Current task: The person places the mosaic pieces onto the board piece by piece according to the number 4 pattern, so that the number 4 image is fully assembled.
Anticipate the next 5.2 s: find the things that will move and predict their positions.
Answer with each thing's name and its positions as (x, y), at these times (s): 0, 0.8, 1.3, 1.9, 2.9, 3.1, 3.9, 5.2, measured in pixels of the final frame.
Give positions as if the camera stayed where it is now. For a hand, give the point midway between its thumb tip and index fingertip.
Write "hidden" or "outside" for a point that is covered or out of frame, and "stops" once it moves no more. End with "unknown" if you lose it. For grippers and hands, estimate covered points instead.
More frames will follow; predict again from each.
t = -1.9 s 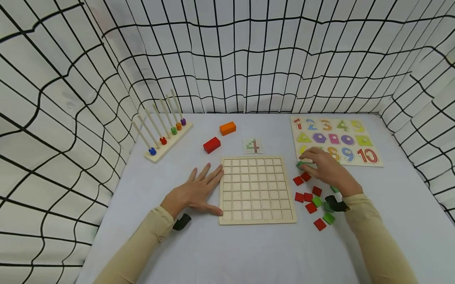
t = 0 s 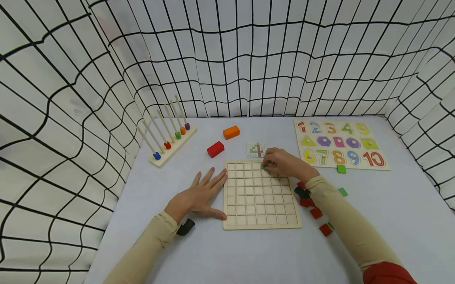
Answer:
green square mosaic tile: hidden hidden hidden hidden (313, 171) (307, 170) (274, 171) (255, 173)
right hand: (255, 168) (260, 167) (275, 169) (295, 172) (300, 176) (295, 174) (264, 174) (247, 176)

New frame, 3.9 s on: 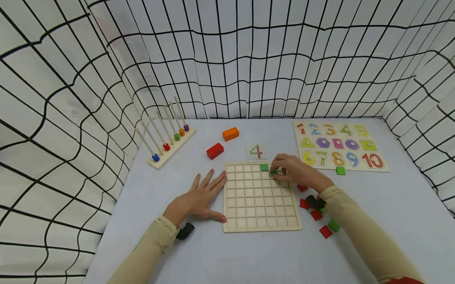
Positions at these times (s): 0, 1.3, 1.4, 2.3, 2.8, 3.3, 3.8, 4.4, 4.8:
green square mosaic tile: (274, 173) (255, 175) stops
light green square mosaic tile: (341, 170) (341, 170) (341, 170) (341, 170) (341, 170) (340, 171) (339, 171) (333, 170) (320, 168)
right hand: (263, 175) (246, 178) (246, 178) (264, 175) (289, 174) (310, 175) (324, 176) (320, 175) (308, 172)

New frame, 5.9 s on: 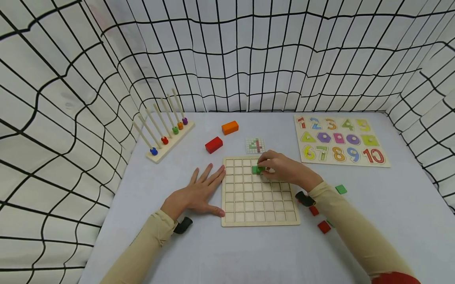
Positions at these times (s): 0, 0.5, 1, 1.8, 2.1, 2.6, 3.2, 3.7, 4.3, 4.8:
light green square mosaic tile: (261, 169) (248, 178) stops
right hand: (251, 171) (238, 179) (238, 181) (267, 183) (279, 183) (294, 189) (308, 203) (307, 210) (307, 205) (308, 204)

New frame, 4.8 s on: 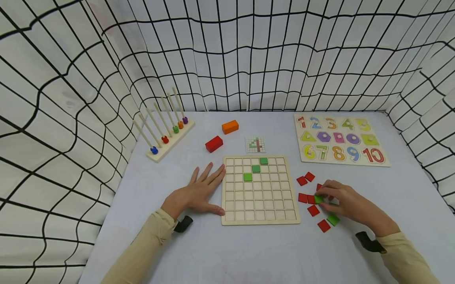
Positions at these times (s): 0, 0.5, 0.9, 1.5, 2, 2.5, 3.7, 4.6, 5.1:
light green square mosaic tile: (318, 199) (311, 191) (302, 186) (288, 179) (271, 175) (256, 178) (238, 185) stops
right hand: (308, 203) (301, 195) (292, 189) (277, 183) (262, 179) (248, 181) (230, 190) (236, 190) (248, 188)

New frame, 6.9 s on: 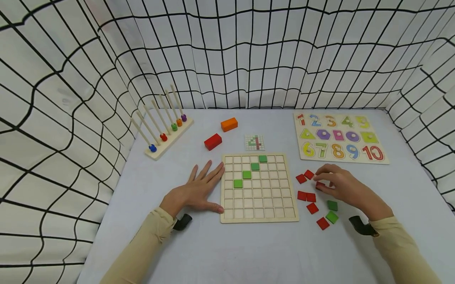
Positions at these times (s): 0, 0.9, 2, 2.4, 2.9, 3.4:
green square mosaic tile: hidden (342, 184) (320, 178) (310, 175) (294, 169) (275, 170)
right hand: (305, 186) (328, 189) (309, 182) (299, 178) (284, 173) (264, 173)

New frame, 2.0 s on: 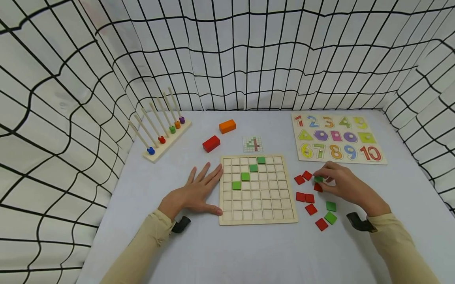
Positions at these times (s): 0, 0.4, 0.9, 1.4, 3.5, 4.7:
green square mosaic tile: (318, 179) (308, 176) (292, 170) (273, 172) (236, 194) (237, 195)
right hand: (307, 183) (298, 179) (282, 174) (263, 174) (228, 200) (250, 193)

